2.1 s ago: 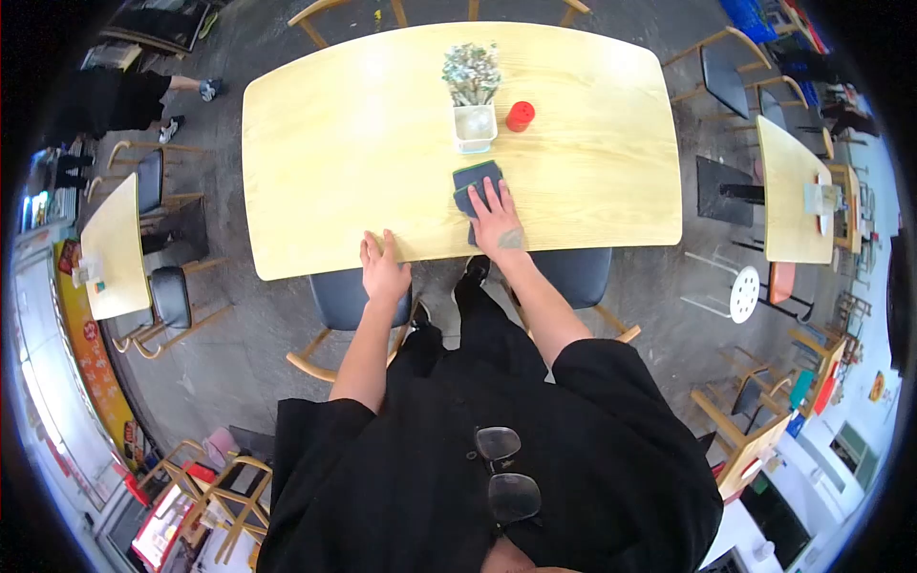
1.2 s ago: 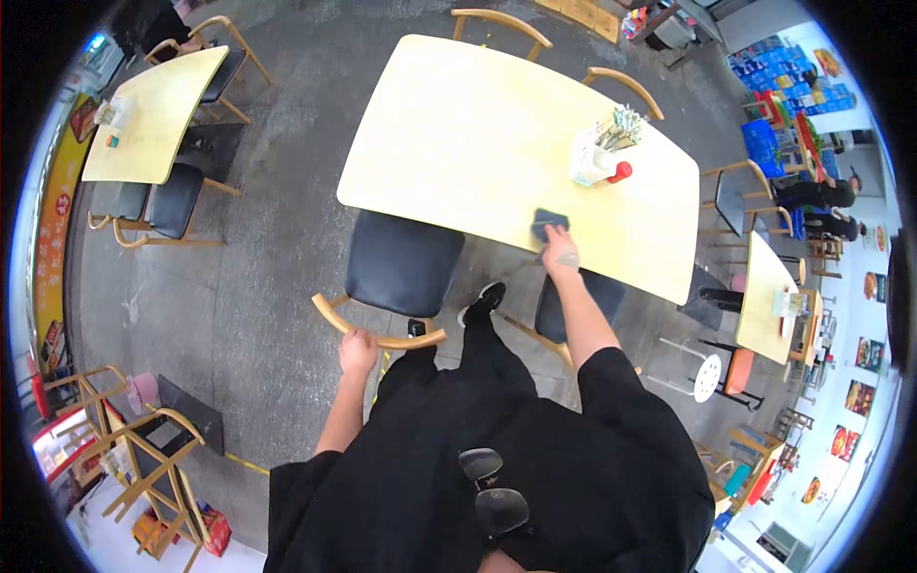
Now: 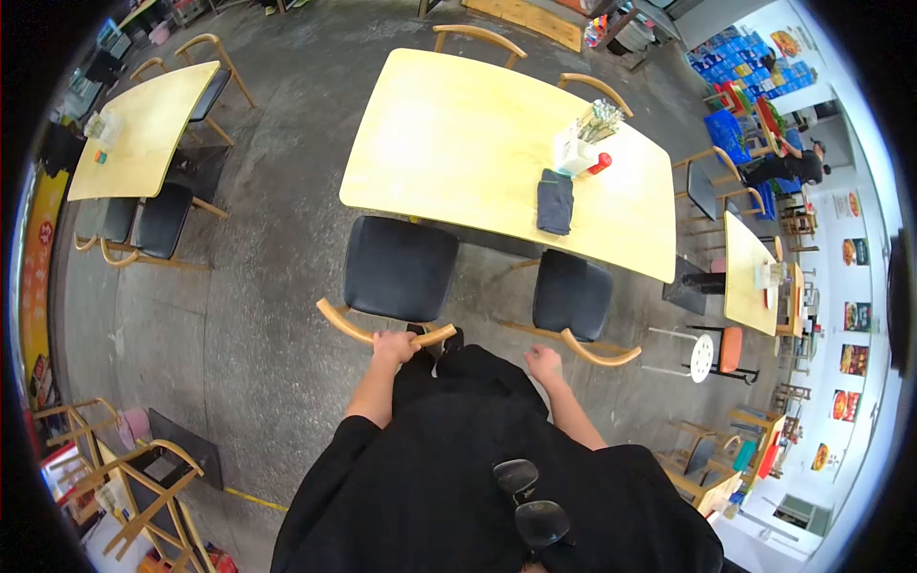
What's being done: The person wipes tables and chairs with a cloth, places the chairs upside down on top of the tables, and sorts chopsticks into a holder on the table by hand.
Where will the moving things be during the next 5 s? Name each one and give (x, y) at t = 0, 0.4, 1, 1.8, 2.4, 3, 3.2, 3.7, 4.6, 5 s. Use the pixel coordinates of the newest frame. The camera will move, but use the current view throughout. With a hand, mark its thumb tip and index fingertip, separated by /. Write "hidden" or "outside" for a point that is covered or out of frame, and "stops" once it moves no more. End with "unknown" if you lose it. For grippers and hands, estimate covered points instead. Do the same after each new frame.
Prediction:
dark grey cleaning cloth: (555, 202) (555, 202) (552, 196) (431, 299) (373, 329) (347, 300) (375, 339) (443, 344) (343, 359) (448, 360)
wooden chair with black seat: (400, 271) (399, 286) (401, 301) (398, 302) (395, 295) (394, 295) (394, 296) (395, 301) stops
left hand: (419, 348)/(415, 336) (419, 371)/(414, 360) (418, 393)/(413, 383) (330, 349)/(324, 352) (332, 346)/(327, 350) (332, 346)/(326, 350) (332, 347)/(327, 351) (333, 347)/(326, 352) (325, 342)/(331, 351) (324, 343)/(332, 352)
right hand: (525, 354)/(532, 347) (524, 301)/(529, 292) (542, 203)/(554, 189) (435, 301)/(439, 289) (387, 335)/(374, 328) (354, 312)/(342, 304) (388, 340)/(378, 341) (448, 347)/(440, 335) (355, 379)/(336, 363) (463, 370)/(453, 369)

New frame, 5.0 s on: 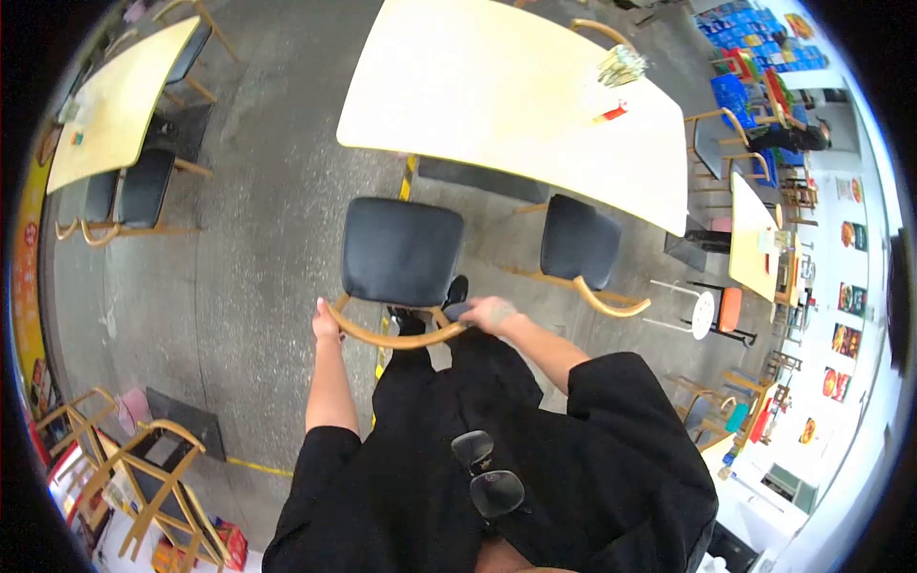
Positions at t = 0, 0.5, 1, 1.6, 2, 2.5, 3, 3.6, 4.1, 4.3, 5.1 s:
dark grey cleaning cloth: (456, 311) (589, 152) (585, 161) stops
wooden chair with black seat: (401, 254) (408, 252) (441, 244) (410, 246) (262, 293) (352, 233) (418, 157) (463, 122) (466, 104) (458, 99) (446, 104)
left hand: (321, 299)/(330, 307) (351, 315)/(338, 307) (423, 295)/(417, 304) (355, 340)/(364, 343) (279, 379)/(296, 367) (253, 364)/(278, 381) (302, 233)/(307, 267) (371, 136)/(365, 164) (392, 116)/(379, 136) (388, 120)/(374, 138) (377, 134)/(369, 139)
right hand: (474, 322)/(462, 321) (580, 176)/(598, 149) (419, 305)/(427, 291) (419, 275)/(425, 266) (449, 277)/(454, 288) (551, 263)/(534, 283) (557, 245)/(563, 206) (533, 181)/(546, 183) (525, 163)/(540, 167) (511, 168)/(523, 165) (488, 182)/(500, 175)

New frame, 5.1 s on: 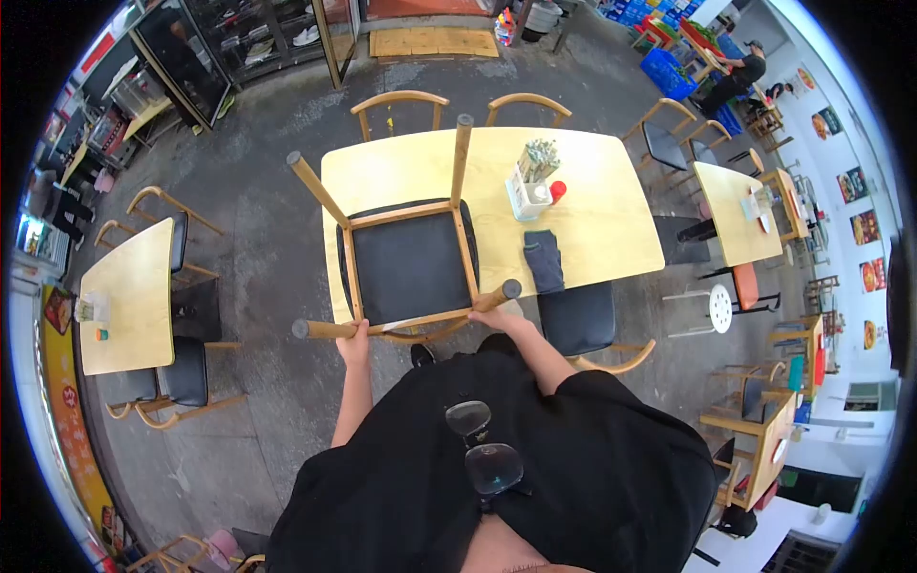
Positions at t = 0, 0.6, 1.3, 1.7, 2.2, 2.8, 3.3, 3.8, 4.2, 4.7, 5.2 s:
dark grey cleaning cloth: (543, 261) (543, 248) (564, 274) (582, 357) (606, 380) (631, 402) (651, 393) (653, 392) (648, 349) (637, 352) (580, 375)
left hand: (366, 320)/(362, 324) (415, 354)/(412, 360) (443, 425)/(442, 433) (432, 408)/(430, 412) (447, 442)/(443, 446) (574, 389)/(573, 385) (775, 436)/(783, 431) (745, 389)/(754, 380) (618, 385)/(622, 361) (589, 377)/(585, 357) (575, 373)/(572, 361)
right hand: (469, 318)/(478, 306) (529, 271)/(533, 248) (568, 292)/(563, 285) (589, 357)/(588, 350) (602, 422)/(603, 416) (636, 408)/(635, 402) (659, 399)/(656, 392) (661, 398)/(658, 390) (655, 365)/(657, 346) (647, 365)/(639, 344) (587, 380)/(590, 359)

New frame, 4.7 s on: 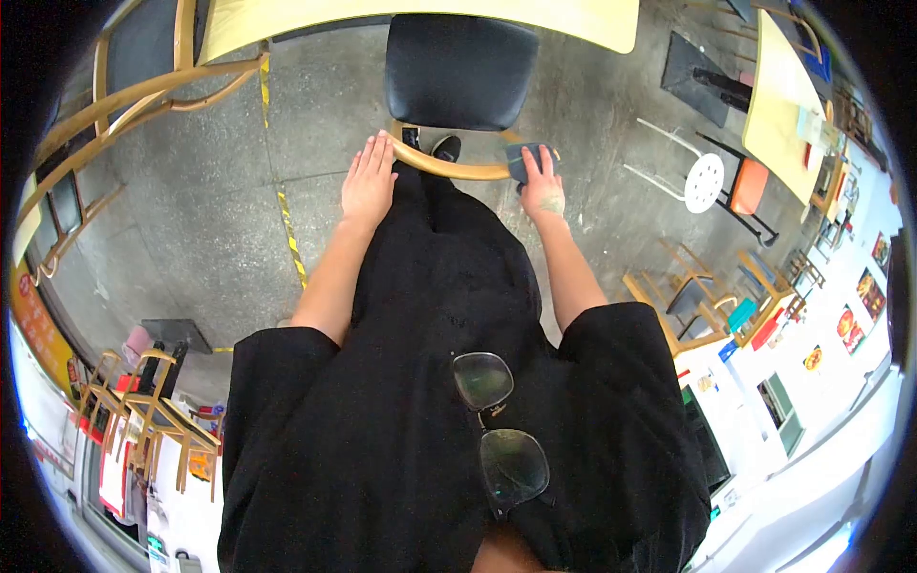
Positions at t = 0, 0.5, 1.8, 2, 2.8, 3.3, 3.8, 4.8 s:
dark grey cleaning cloth: (524, 160) (393, 166) (502, 172) (503, 174) (570, 145) (513, 73) (455, 84) (416, 67)
left hand: (393, 174)/(389, 138) (365, 162)/(370, 141) (405, 133)/(393, 133) (422, 130)/(401, 130) (384, 128)/(381, 138) stops
right hand: (529, 189)/(526, 149) (390, 176)/(416, 143) (528, 183)/(518, 161) (529, 185)/(518, 160) (579, 143)/(582, 127) (512, 75)/(529, 53) (468, 80)/(449, 80) (413, 89)/(394, 81)

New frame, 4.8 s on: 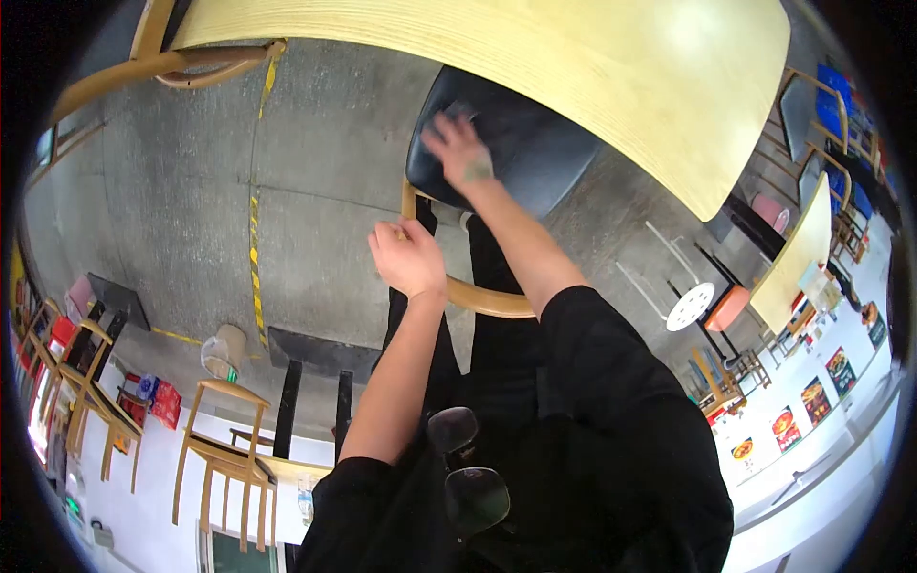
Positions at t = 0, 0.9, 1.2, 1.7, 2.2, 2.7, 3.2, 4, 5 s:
dark grey cleaning cloth: (456, 117) (490, 186) (565, 224) (425, 79) outside stops
wooden chair with black seat: (497, 148) (525, 164) (524, 169) (516, 176) (510, 176) (582, 216) (627, 282) (680, 430) (765, 413)
left hand: (404, 220)/(402, 233) (399, 220)/(398, 235) (396, 219)/(393, 231) (412, 230)/(392, 227) (412, 238)/(408, 225) (536, 318)/(524, 296) (375, 279)/(355, 271) (608, 399)/(589, 378) (740, 372)/(712, 381)
right hand: (446, 153)/(428, 134) (504, 200)/(493, 172) (569, 237)/(576, 214) (434, 147)/(471, 51) (446, 289)/(466, 244) (517, 288)/(532, 279) (649, 334)/(650, 328) (644, 475)/(638, 478) (675, 502)/(670, 500)

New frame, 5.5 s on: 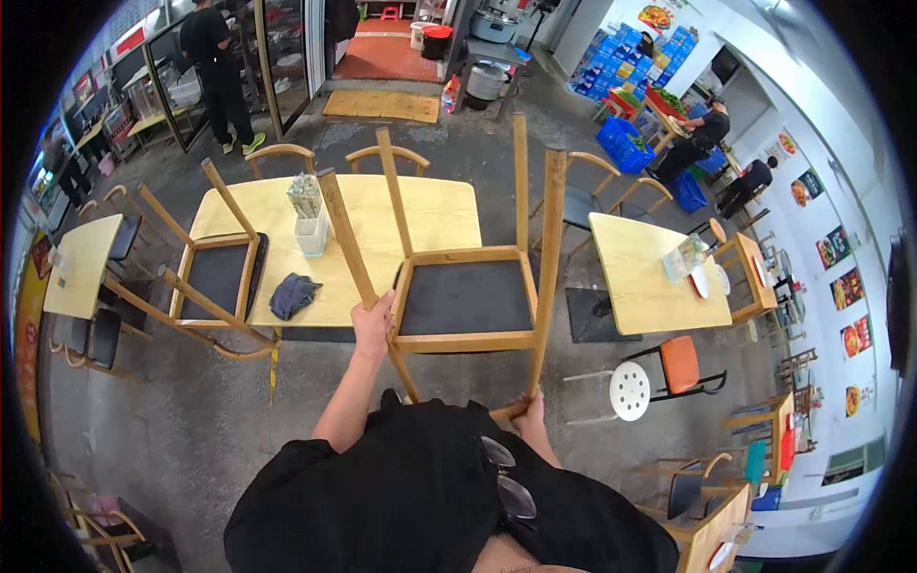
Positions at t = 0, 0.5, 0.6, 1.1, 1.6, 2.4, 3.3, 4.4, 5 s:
dark grey cleaning cloth: (292, 295) (292, 295) (292, 295) (292, 295) (292, 295) (299, 288) (325, 331) (574, 309) (547, 254)
wooden chair with black seat: (466, 298) (419, 290) (412, 291) (414, 288) stops
left hand: (391, 291)/(382, 310) (378, 295)/(370, 310) (380, 297)/(370, 313) (381, 308)/(370, 320) (382, 316)/(375, 322) (306, 303)/(291, 279) (327, 342)/(321, 333) (586, 313)/(570, 307) (536, 235)/(521, 237)
right hand: (537, 385)/(527, 393) (495, 373)/(498, 372) (498, 347)/(509, 337) (482, 319)/(490, 324) (481, 319)/(487, 326) (469, 343)/(473, 349) (504, 341)/(503, 347) (583, 298)/(570, 304) (546, 236)/(539, 238)

